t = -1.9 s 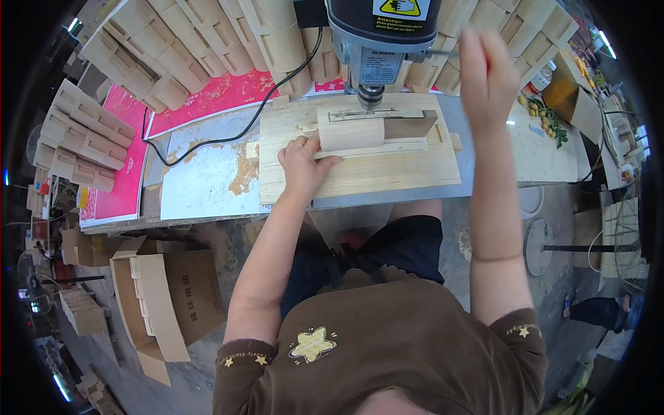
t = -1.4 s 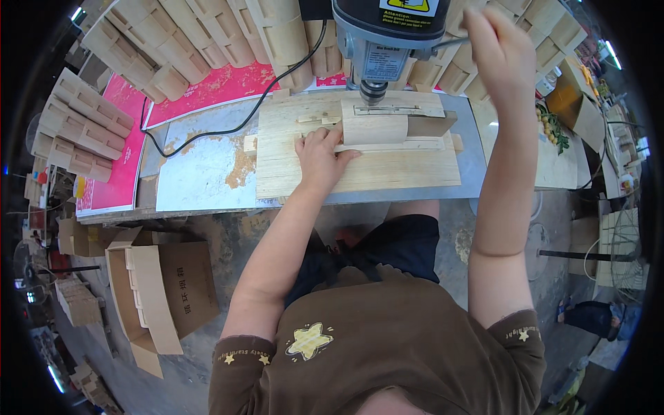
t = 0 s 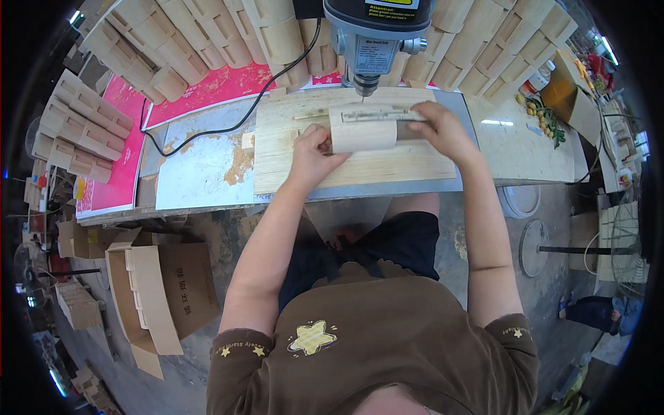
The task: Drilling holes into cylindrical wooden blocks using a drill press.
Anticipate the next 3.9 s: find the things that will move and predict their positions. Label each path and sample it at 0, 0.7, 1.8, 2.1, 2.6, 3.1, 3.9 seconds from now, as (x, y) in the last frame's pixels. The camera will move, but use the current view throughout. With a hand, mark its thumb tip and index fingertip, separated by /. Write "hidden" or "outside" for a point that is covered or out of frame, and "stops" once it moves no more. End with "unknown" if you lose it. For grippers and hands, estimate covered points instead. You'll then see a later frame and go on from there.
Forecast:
slotted wooden cylinder: (363, 130) (298, 191) (364, 120) (349, 122) (349, 122) (348, 121) (374, 120)
wooden drilling jig with guide bar: (411, 128) (369, 185) (407, 120) (401, 121) (403, 121) (401, 121) (426, 122)
drill press feed lever with red knob: (421, 41) (421, 41) (421, 41) (421, 41) (445, 23) (427, 70) (449, 18)
left hand: (349, 155)/(339, 141) (276, 177)/(273, 200) (345, 158)/(331, 126) (329, 153)/(319, 129) (332, 153)/(322, 126) (329, 151)/(322, 131) (355, 149)/(347, 124)
right hand: (412, 127)/(414, 111) (404, 175)/(402, 157) (413, 124)/(414, 91) (406, 103)/(417, 68) outside (425, 102)/(430, 80) outside/(456, 0)

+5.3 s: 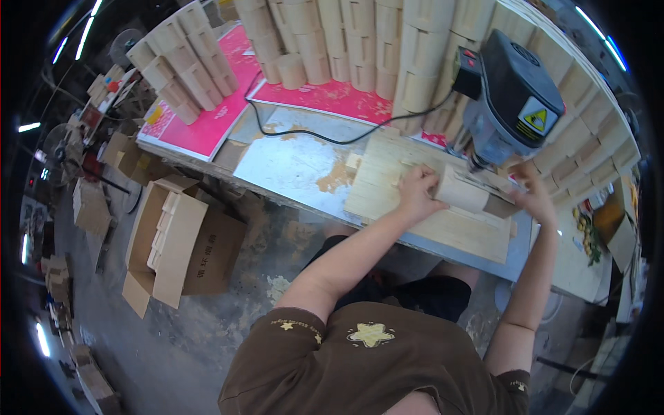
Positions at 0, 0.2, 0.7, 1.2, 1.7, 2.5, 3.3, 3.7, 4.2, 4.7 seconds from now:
slotted wooden cylinder: (463, 189) (441, 193) (271, 159) (263, 153) (134, 63) (139, 55) (144, 55) stops
slotted wooden cylinder: (292, 71) (292, 71) (292, 71) (292, 71) (292, 71) (292, 71) (288, 71) (290, 91) (377, 193) (400, 203)
wooden drilling jig with guide bar: (500, 204) (480, 215) (444, 230) (454, 235) (461, 253) (464, 265) (455, 260) (448, 253) (450, 230) (464, 225)
left hand: (444, 208)/(439, 182) (418, 209)/(414, 184) (278, 169)/(262, 151) (273, 171)/(248, 156) (150, 65)/(133, 72) (150, 58)/(131, 66) (303, 73)/(280, 64) (289, 93)/(278, 87) (383, 182)/(388, 169) (413, 194)/(416, 183)
right hand: (512, 182)/(517, 162) (489, 218)/(491, 205) (476, 240)/(478, 227) (483, 249)/(490, 238) (494, 262)/(494, 248) (494, 276)/(492, 264) (478, 280)/(484, 265) (469, 273)/(477, 259) (480, 244)/(484, 228) (488, 226)/(489, 215)

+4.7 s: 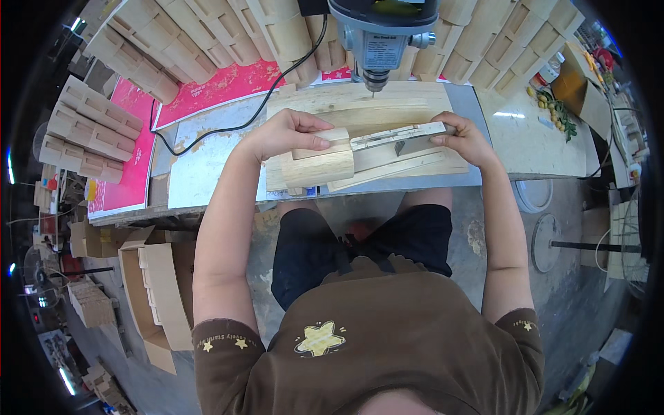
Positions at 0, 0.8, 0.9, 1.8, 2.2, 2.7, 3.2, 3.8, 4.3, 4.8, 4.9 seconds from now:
slotted wooden cylinder: (319, 158) (354, 154) (362, 149) (359, 114) (356, 115) (355, 114) (380, 117) (380, 113) (379, 112) (375, 113) (369, 123)
wooden drilling jig with guide bar: (405, 148) (409, 151) (416, 146) (412, 114) (410, 115) (406, 114) (432, 118) (421, 115) (430, 115) (419, 113) (417, 123)
drill press feed lever with red knob: (428, 36) (428, 36) (428, 36) (454, 1) (444, 51) (431, 66) (440, 0) (435, 69) (447, 23) outside outside
left hand: (326, 143)/(330, 129) (317, 155)/(315, 147) (340, 172)/(327, 156) (344, 146)/(332, 121) (341, 147)/(331, 127) (340, 144)/(330, 127) (365, 148)/(351, 121) (363, 142)/(352, 122) (363, 142)/(352, 119) (357, 139)/(350, 122) (349, 148)/(342, 130)
right hand: (432, 140)/(429, 127) (424, 149)/(430, 127) (429, 145)/(435, 122) outside (456, 49)/(459, 61) (426, 98)/(427, 87) outside (431, 98)/(428, 92) outside/(456, 8) (423, 107)/(420, 88) (423, 122)/(422, 105)

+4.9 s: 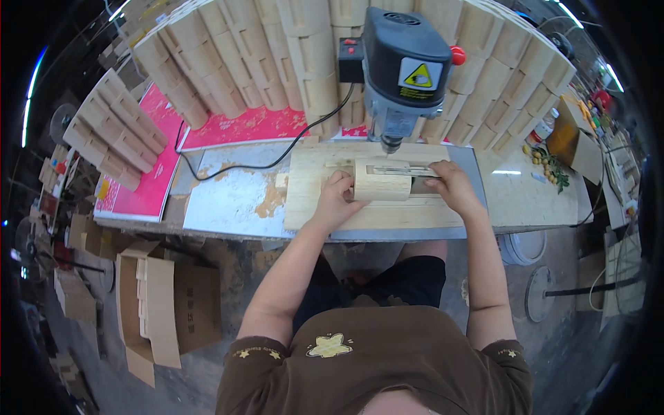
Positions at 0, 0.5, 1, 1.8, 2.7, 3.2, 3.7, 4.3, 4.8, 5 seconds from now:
slotted wooden cylinder: (382, 181) (317, 212) (346, 207) (381, 172) (372, 172) (371, 173) (390, 174) stops
wooden drilling jig with guide bar: (422, 184) (397, 208) (405, 209) (417, 175) (419, 175) (416, 175) (435, 175) (430, 176) (433, 175) (436, 175)
drill press feed lever with red knob: (451, 75) (451, 75) (451, 75) (451, 75) (460, 100) (441, 134) (450, 83) (444, 133) (452, 108) (450, 83)
left hand: (362, 201)/(358, 184) (299, 199)/(297, 210) (329, 192)/(326, 210) (368, 205)/(351, 170) (353, 200)/(348, 179) (352, 201)/(347, 176) (366, 198)/(363, 177) (369, 198)/(366, 179) (368, 197)/(364, 181) (375, 198)/(367, 177)
right hand: (428, 183)/(428, 168) (425, 201)/(427, 187) (429, 203)/(430, 188) (421, 175)/(423, 155) (468, 78)/(467, 78) (433, 163)/(433, 155) (451, 41)/(455, 54) (443, 160)/(441, 155) (463, 90)/(462, 88) (450, 42)/(452, 48)

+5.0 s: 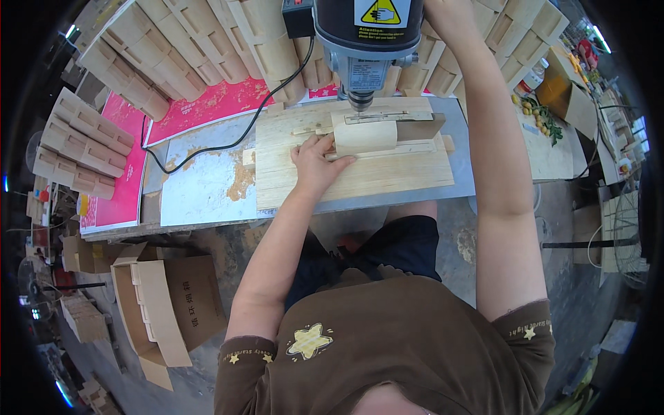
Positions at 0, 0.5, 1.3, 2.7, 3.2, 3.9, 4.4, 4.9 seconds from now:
slotted wooden cylinder: (365, 133) (327, 160) (328, 185) (341, 134) (342, 134) (368, 131) (365, 133) (370, 130)
wooden drilling jig with guide bar: (416, 130) (389, 156) (379, 181) (396, 131) (396, 131) (420, 131) (415, 132) (408, 131)
drill press feed lever with red knob: (421, 25) (412, 50) (412, 50) (427, 24) (421, 80) (429, 28) (422, 75) (423, 84)
left hand: (351, 162)/(338, 140) (312, 186)/(303, 168) (307, 184)/(304, 192) (328, 166)/(315, 141) (329, 165)/(318, 142) (348, 162)/(338, 138) (349, 164)/(338, 139) (350, 163)/(337, 147)
right hand: outside (409, 151)/(408, 135) (397, 175)/(395, 158) outside (423, 110)/(421, 91) outside (434, 98)/(428, 94) (416, 117)/(418, 106)

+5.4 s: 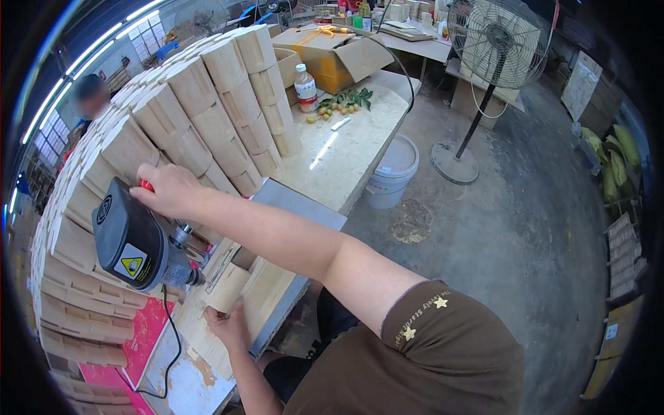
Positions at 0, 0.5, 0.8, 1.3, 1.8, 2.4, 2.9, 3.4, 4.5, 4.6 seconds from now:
slotted wooden cylinder: (225, 287) (227, 306) (198, 368) (186, 405) (188, 399) outside outside stops
wooden drilling jig with guide bar: (242, 258) (257, 275) (257, 294) (263, 300) (269, 293) (283, 286) (292, 283) (294, 284) (289, 293) (288, 295)
drill press feed lever with red knob: (166, 210) (183, 190) hidden hidden hidden hidden hidden hidden hidden hidden
stack of wooden cylinders: (87, 362) (87, 362) (87, 362) (87, 362) (87, 362) (87, 362) (87, 362) (87, 362) (68, 370) (68, 370)
left hand: (239, 303)/(225, 298) (233, 328)/(212, 319) (209, 382)/(191, 377) (201, 402)/(173, 412) (209, 398)/(186, 402) outside outside (111, 351)/(99, 370) (110, 345)/(99, 359) (113, 345)/(101, 358)
right hand: (139, 194)/(150, 179) (257, 274)/(244, 264) (270, 274)/(256, 266) (276, 278)/(260, 271) (281, 274)/(265, 267) (298, 270)/(283, 263) (306, 271)/(298, 260) (310, 275)/(299, 262) (304, 278)/(291, 269) (304, 279)/(289, 270)

